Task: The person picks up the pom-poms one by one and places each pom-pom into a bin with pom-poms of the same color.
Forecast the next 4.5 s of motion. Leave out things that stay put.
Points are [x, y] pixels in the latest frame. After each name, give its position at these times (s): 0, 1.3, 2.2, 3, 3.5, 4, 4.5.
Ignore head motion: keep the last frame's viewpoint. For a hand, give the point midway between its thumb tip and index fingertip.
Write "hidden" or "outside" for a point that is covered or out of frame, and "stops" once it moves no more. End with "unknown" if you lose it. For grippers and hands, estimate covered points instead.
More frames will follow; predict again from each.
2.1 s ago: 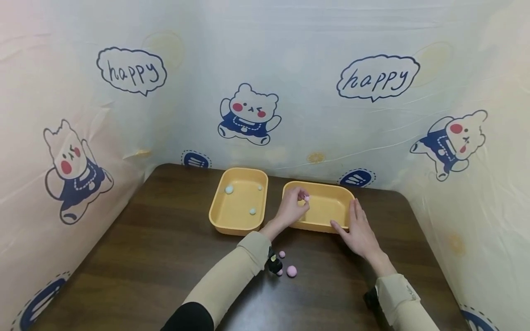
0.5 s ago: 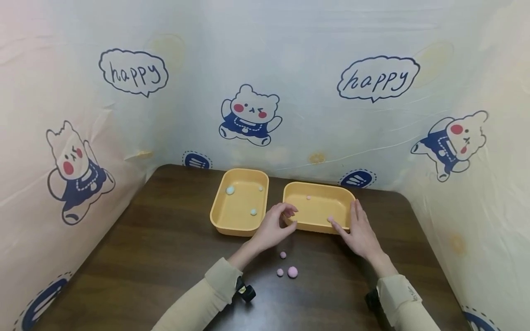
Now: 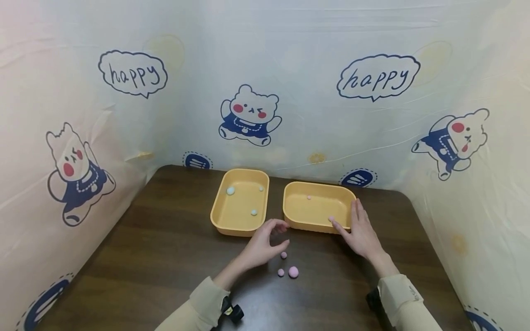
small pink pom-pom: [281, 272] [281, 272] [282, 274] [277, 265] [281, 250] [284, 238] [288, 226]
left hand: [281, 234] [273, 270] [277, 278] [273, 269] [277, 253] [280, 241] [285, 230]

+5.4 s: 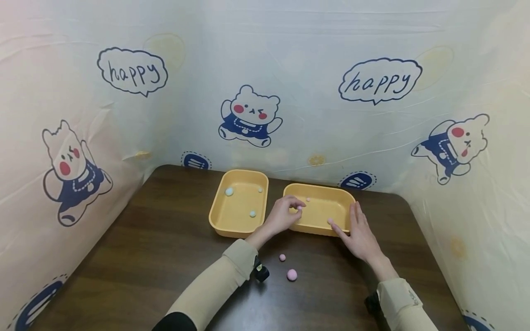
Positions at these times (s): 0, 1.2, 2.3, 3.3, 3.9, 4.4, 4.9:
small pink pom-pom: [282, 257] [282, 257] hidden [281, 260] [278, 257] [281, 247] [287, 243]
left hand: [295, 209] [297, 208] [280, 250] [275, 263] [272, 259] [276, 250] [283, 246]

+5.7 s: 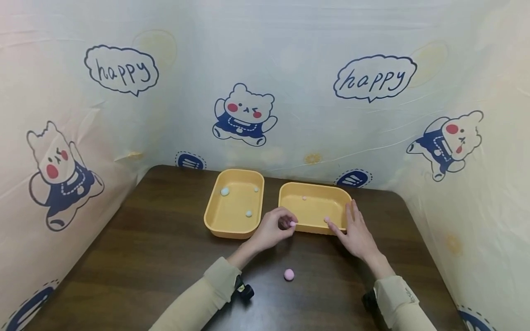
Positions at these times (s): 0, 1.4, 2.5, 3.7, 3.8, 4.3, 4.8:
left hand: [288, 226] [297, 208] [280, 231] [286, 277] [286, 278] [284, 278] [283, 271]

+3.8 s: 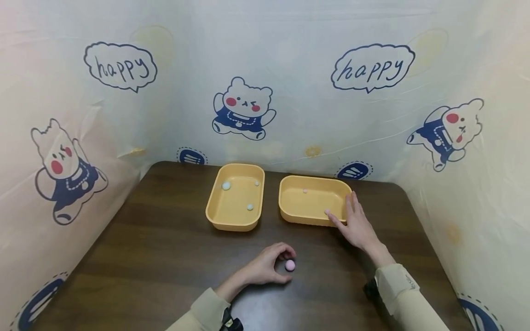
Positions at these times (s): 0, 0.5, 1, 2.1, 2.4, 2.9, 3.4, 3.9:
large pink pom-pom: [290, 265] [288, 266] [287, 259] [298, 225] [300, 213] [297, 204] [299, 202] [295, 199]
left hand: [286, 269] [284, 269] [283, 262] [294, 229] [296, 218] [294, 208] [294, 204] [291, 200]

